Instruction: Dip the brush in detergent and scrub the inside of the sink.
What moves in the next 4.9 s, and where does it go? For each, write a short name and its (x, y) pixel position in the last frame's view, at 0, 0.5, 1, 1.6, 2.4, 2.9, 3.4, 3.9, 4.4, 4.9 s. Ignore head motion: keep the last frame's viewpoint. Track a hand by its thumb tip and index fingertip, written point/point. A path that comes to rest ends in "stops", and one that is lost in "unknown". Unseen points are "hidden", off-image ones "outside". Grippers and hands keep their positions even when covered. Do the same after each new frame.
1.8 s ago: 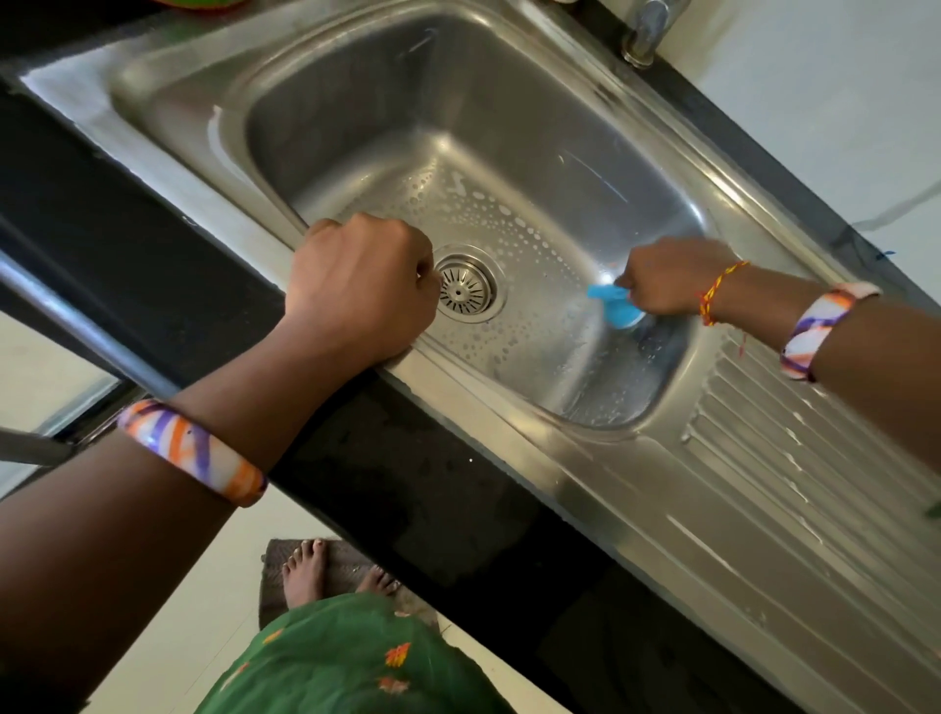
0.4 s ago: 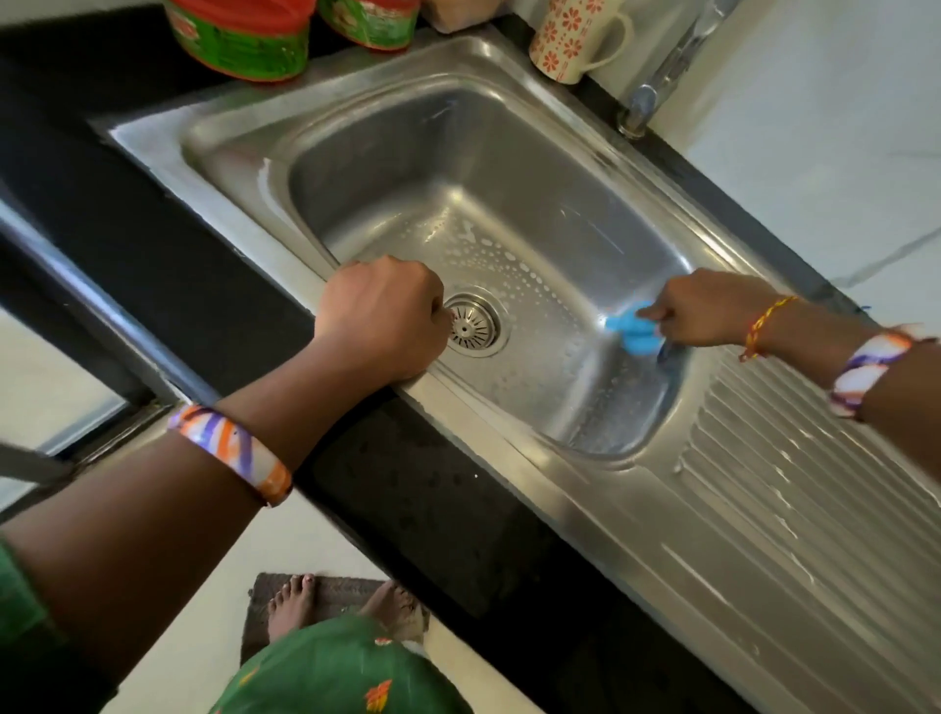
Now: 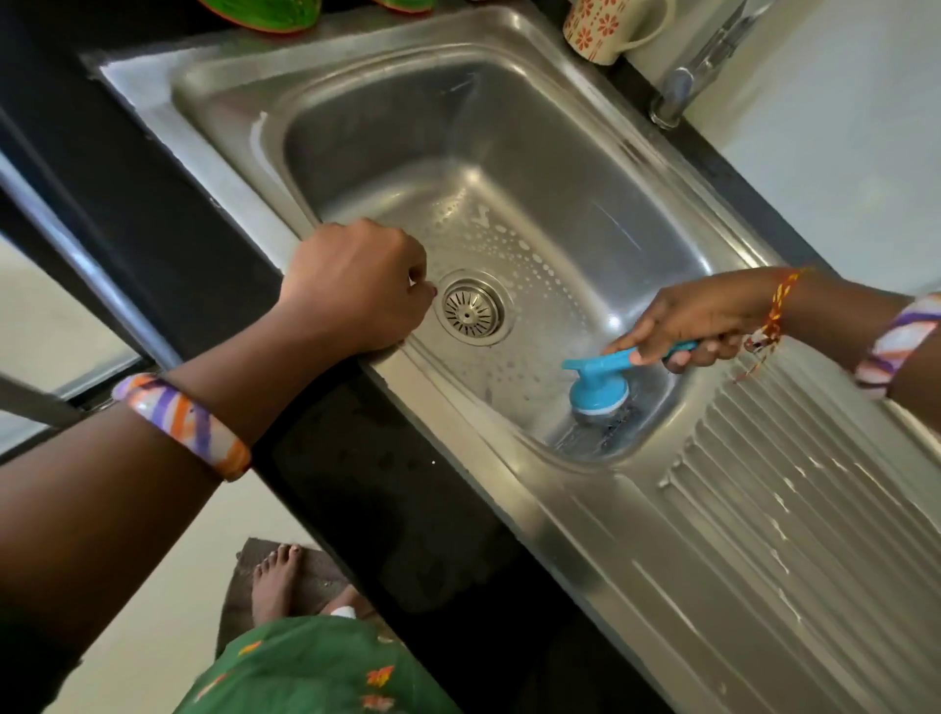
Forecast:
blue scrub brush: (609, 371) (620, 338) (612, 324) (586, 368) (557, 409) (667, 297) (596, 394) (459, 321) (453, 303) (421, 246)
left hand: (437, 268)/(420, 264) (432, 260)/(413, 257) (431, 261)/(414, 256) (428, 260)/(413, 257) (430, 263)/(416, 260) (434, 261)/(419, 258) (432, 264)/(421, 265) (416, 224)/(409, 189) (249, 115)/(202, 52) (238, 133)/(232, 129)
right hand: (640, 337)/(615, 336) (616, 324)/(605, 327) (613, 341)/(602, 336) (611, 339)/(602, 346) (605, 372)/(576, 376) (669, 297)/(653, 299) (642, 354)/(609, 355) (481, 330)/(459, 334) (452, 296)/(457, 312) (427, 258)/(437, 279)

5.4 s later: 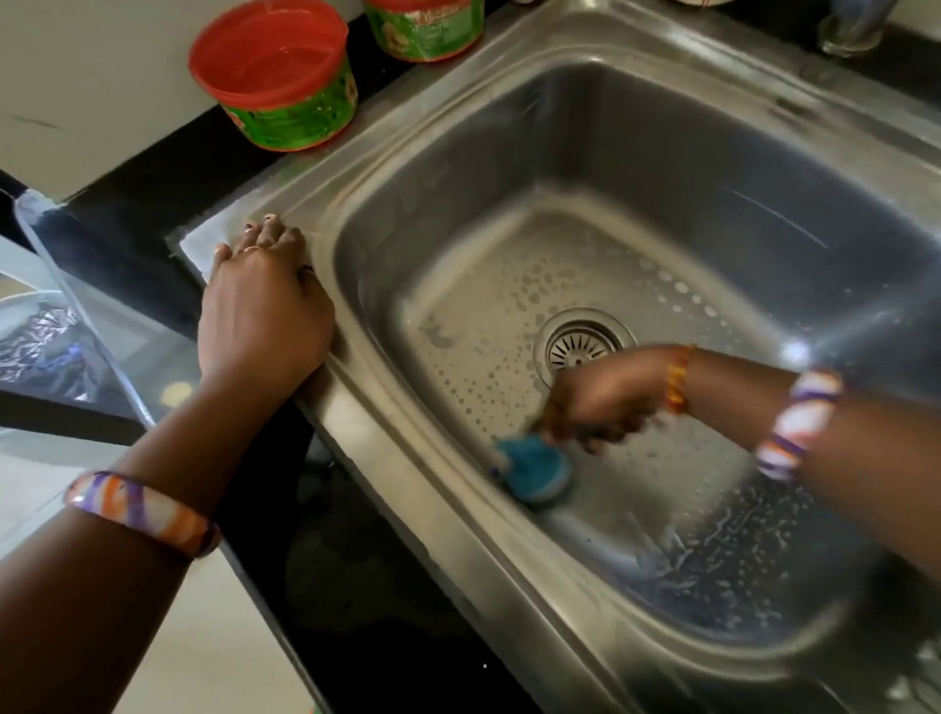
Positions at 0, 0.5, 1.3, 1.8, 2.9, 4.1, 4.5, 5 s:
blue scrub brush: (535, 456) (508, 419) (477, 334) (460, 330) (497, 370) (443, 346) (428, 325) (558, 469)
left hand: (291, 264)/(290, 221) (288, 264)/(289, 230) (290, 265)/(290, 228) (292, 258)/(287, 219) (305, 258)/(291, 206) (320, 259)/(294, 219) (319, 266)/(294, 232) (318, 266)/(292, 246)
right hand: (519, 417)/(525, 438) (517, 401)/(515, 418) (488, 332)/(496, 357) (490, 339)/(486, 357) (510, 362)/(505, 382) (453, 340)/(438, 341) (445, 328)/(439, 341) (546, 427)/(535, 442)

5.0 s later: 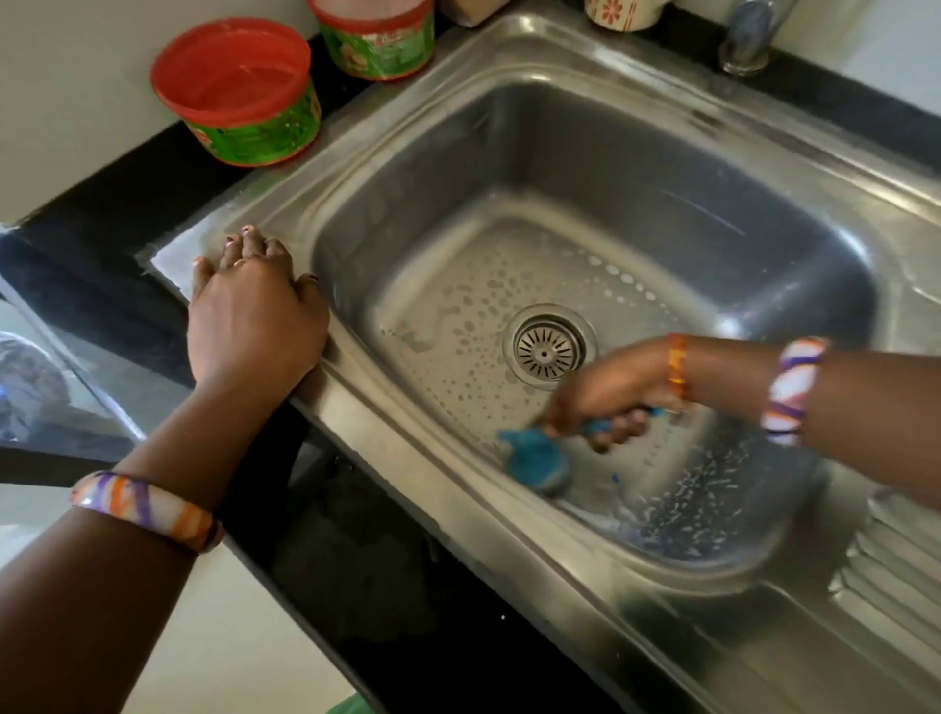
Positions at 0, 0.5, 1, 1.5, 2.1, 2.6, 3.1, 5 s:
blue scrub brush: (540, 449) (546, 399) (516, 383) (618, 491) (646, 428) (599, 480) (605, 258) hidden
left hand: (297, 276)/(267, 259) (284, 276)/(267, 254) (271, 281)/(266, 248) (272, 284)/(261, 248) (277, 284)/(264, 237) (275, 291)/(258, 238) (295, 275)/(258, 222) (313, 210)/(339, 207)
right hand: (525, 411)/(515, 428) (562, 388)/(540, 408) (486, 340)/(490, 373) (619, 482)/(631, 494) (642, 424)/(651, 433) (616, 457)/(622, 463) (606, 266)/(616, 263) unknown

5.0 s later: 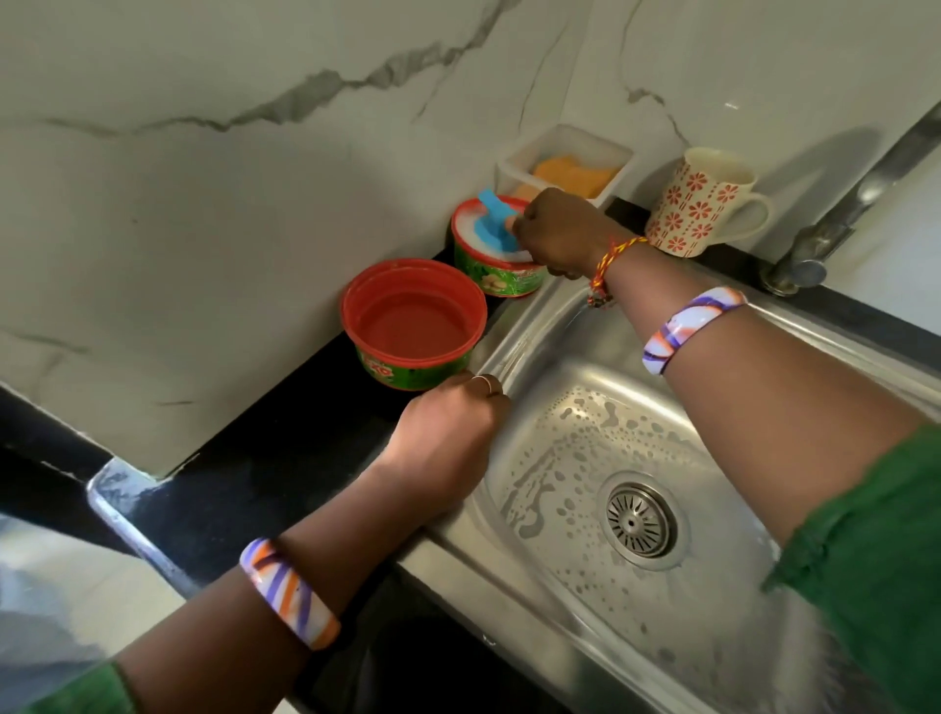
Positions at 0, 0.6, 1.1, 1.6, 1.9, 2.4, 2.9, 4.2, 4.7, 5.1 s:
blue scrub brush: hidden (524, 203) (626, 407) (577, 379) (566, 385) (575, 379) (588, 359) (550, 436) (613, 344) (601, 359)
left hand: (471, 426)/(490, 418) (486, 425)/(486, 427) (491, 418)/(495, 390) (482, 416)/(493, 382) (485, 413)/(494, 377) (486, 413)/(494, 380) (486, 408)/(496, 379) (497, 408)/(495, 379) stops

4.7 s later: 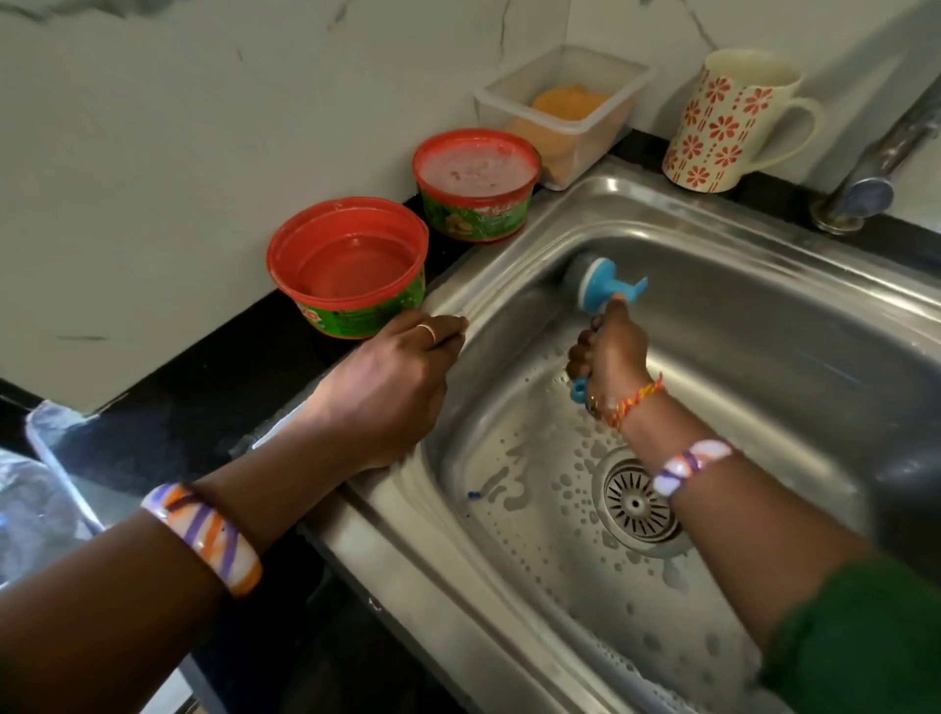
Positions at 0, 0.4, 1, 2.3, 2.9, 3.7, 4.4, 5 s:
blue scrub brush: (603, 294) (588, 312) (589, 311) (598, 299) (588, 311) (619, 288) (612, 284) (553, 353)
right hand: (604, 306)/(583, 336) (600, 318)/(580, 350) (594, 322)/(576, 355) (609, 313)/(602, 335) (605, 303)/(594, 332) (603, 309)/(593, 348) (608, 292)/(596, 330) (562, 352)/(556, 391)

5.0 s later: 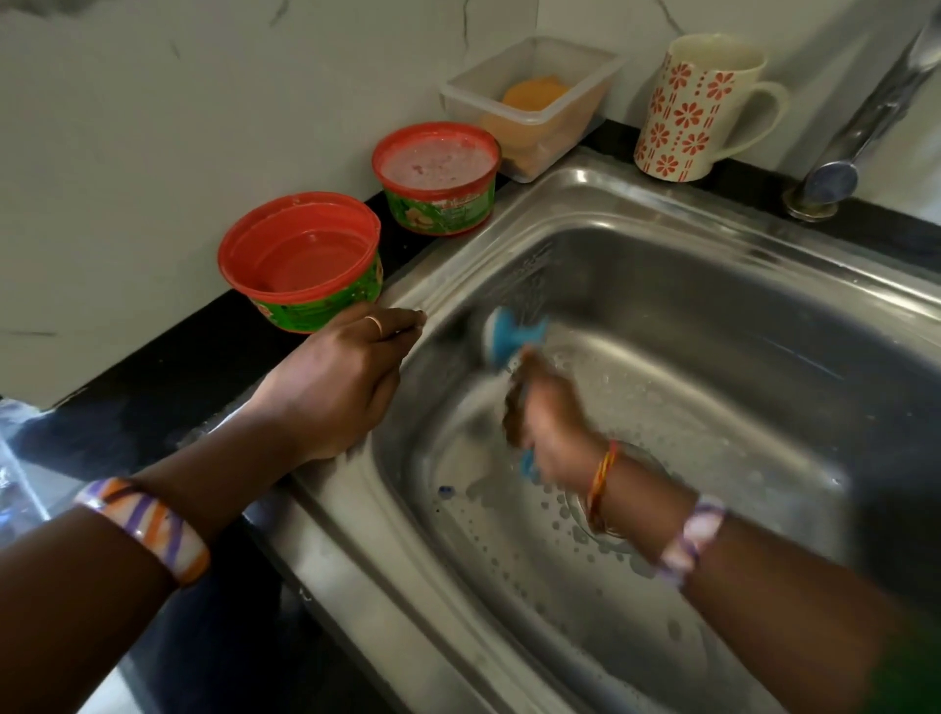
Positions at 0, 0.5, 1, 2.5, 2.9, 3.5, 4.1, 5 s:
blue scrub brush: (513, 346) (442, 440) (561, 236) (435, 98) (466, 81) (425, 64) (812, 353) (774, 369)
left hand: (395, 358)/(414, 332) (392, 360)/(410, 334) (392, 357)/(412, 334) (476, 310)/(499, 295) (476, 306)/(505, 283) (480, 308)/(504, 293) (483, 309)/(490, 305) (476, 297)/(496, 274)
right hand: (524, 345)/(514, 384) (464, 427)/(479, 472) (576, 226)/(564, 273) (457, 89)/(488, 134) (472, 99)/(498, 137) (430, 69)/(444, 123) (895, 392)/(834, 354) (759, 339)/(740, 321)

